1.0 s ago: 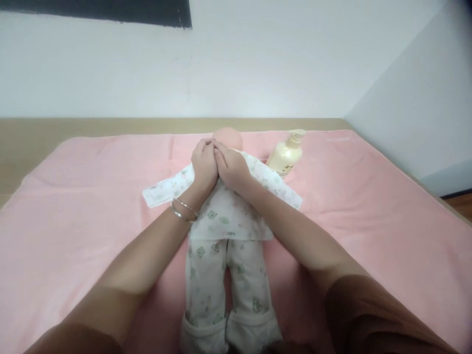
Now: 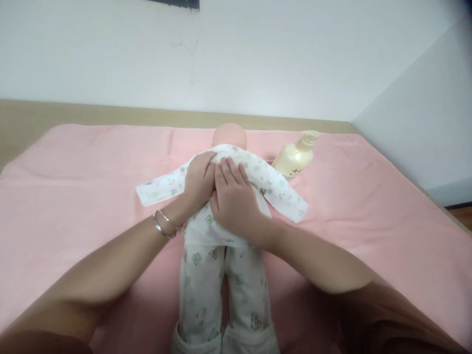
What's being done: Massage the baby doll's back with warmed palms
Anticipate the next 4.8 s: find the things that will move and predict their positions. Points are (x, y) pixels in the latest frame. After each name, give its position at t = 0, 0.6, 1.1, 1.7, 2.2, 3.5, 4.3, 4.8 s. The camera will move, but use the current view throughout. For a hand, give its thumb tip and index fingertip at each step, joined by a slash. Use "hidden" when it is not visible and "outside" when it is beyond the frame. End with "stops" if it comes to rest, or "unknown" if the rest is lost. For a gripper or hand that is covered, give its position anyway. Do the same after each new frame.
left hand: (212, 163)/(220, 157) (210, 163)/(219, 157) (209, 164)/(218, 155) (220, 168)/(225, 156) (219, 164)/(221, 156) (221, 166)/(220, 158) (224, 171)/(221, 158) (228, 173)/(223, 158)
right hand: (216, 187)/(216, 163) (215, 189)/(215, 165) (222, 176)/(218, 156) (232, 163)/(233, 146) (232, 166)/(238, 154) (232, 171)/(235, 162) (233, 167)/(236, 152) (235, 164)/(236, 151)

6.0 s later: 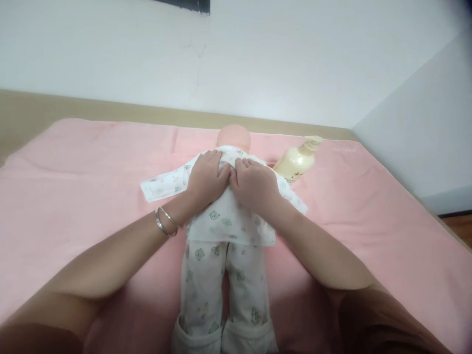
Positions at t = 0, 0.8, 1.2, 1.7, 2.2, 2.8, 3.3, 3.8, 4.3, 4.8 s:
left hand: (223, 166)/(225, 163) (222, 163)/(224, 162) (222, 164)/(224, 165) (221, 161)/(221, 170) (221, 169)/(221, 179) (225, 169)/(225, 178) (228, 169)/(230, 174) (222, 163)/(227, 164) (221, 162)/(226, 168) unknown
right hand: (235, 169)/(237, 171) (234, 169)/(235, 154) (233, 168)/(234, 153) (231, 170)/(237, 166) (235, 167)/(238, 167) (237, 165)/(241, 167) (240, 163)/(241, 156) (234, 169)/(228, 148) (230, 174)/(219, 160) (236, 171)/(219, 150)

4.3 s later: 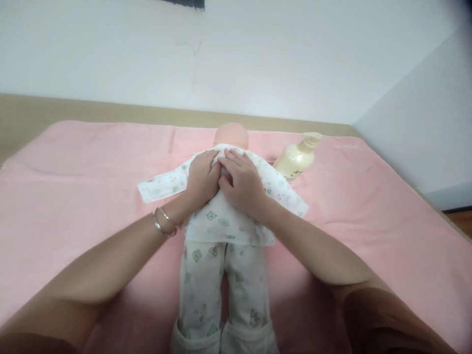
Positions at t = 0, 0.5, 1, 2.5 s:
right hand: (227, 173)/(216, 159) (233, 170)/(215, 149) (246, 154)/(235, 128) unknown

